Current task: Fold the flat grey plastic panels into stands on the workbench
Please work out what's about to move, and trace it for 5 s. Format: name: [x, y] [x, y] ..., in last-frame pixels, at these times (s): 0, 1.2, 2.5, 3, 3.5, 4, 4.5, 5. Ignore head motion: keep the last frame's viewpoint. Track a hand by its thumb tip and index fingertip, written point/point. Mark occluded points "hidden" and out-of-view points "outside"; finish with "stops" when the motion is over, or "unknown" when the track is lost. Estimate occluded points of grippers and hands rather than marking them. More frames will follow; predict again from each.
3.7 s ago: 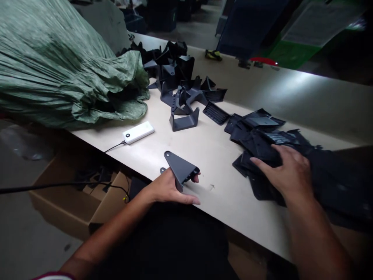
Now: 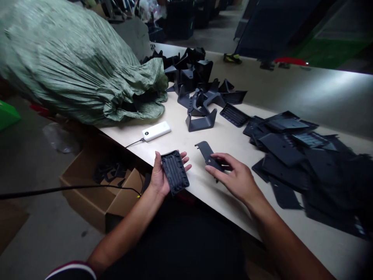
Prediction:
grey plastic bracket with triangular sides: [175, 172] [174, 163] [170, 168] [177, 170] [185, 172] [195, 175] [193, 183] [185, 182]
flat grey plastic panel with keyhole: [210, 159] [183, 169] [186, 180] [198, 183] [206, 166] [195, 191] [198, 194] [196, 203]
left hand: [157, 150]/[178, 152] [171, 150]/[187, 151] [170, 143]/[174, 147] unknown
right hand: [206, 167]/[209, 158] [184, 171]/[187, 156] [200, 173]/[196, 176] [201, 166]/[205, 178] [248, 163]/[238, 171] [206, 193]/[200, 192] [208, 192]/[197, 181] [205, 198]/[198, 199]

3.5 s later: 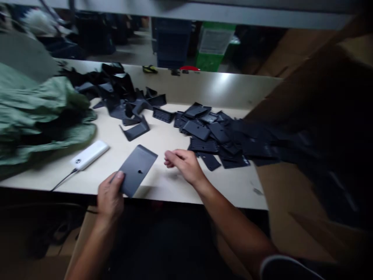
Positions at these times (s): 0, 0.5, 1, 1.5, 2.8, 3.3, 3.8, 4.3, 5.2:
grey plastic bracket with triangular sides: [121, 186] [129, 184] [126, 194] [128, 195] [133, 211] [129, 212] hidden hidden hidden
flat grey plastic panel with keyhole: [138, 170] [133, 199] [135, 201] [142, 209] [142, 221] [138, 223] [154, 234] [148, 239] hidden
left hand: [125, 172]/[125, 182] [122, 173]/[137, 174] [124, 181]/[128, 178] [128, 186]/[130, 185] [127, 199]/[131, 195] [121, 199]/[127, 196] [132, 220]/[137, 216] [125, 232]/[122, 238] unknown
right hand: [161, 154]/[162, 163] [139, 197]/[139, 198] [137, 195]/[131, 189] [145, 201]/[143, 205] [144, 217]/[137, 210] [147, 218]/[141, 216] [142, 220]/[152, 223] [139, 208]/[145, 206] [153, 188]/[157, 185]

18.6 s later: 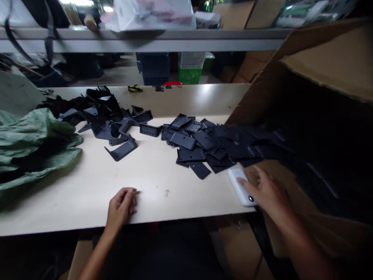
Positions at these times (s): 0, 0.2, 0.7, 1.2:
left hand: [133, 191]/[135, 194] [134, 193]/[135, 195] [143, 242]/[141, 249] [141, 242]/[141, 249]
right hand: [239, 176]/[250, 166] [256, 164]/[266, 157] [231, 236]/[231, 240] [236, 189]/[248, 179]

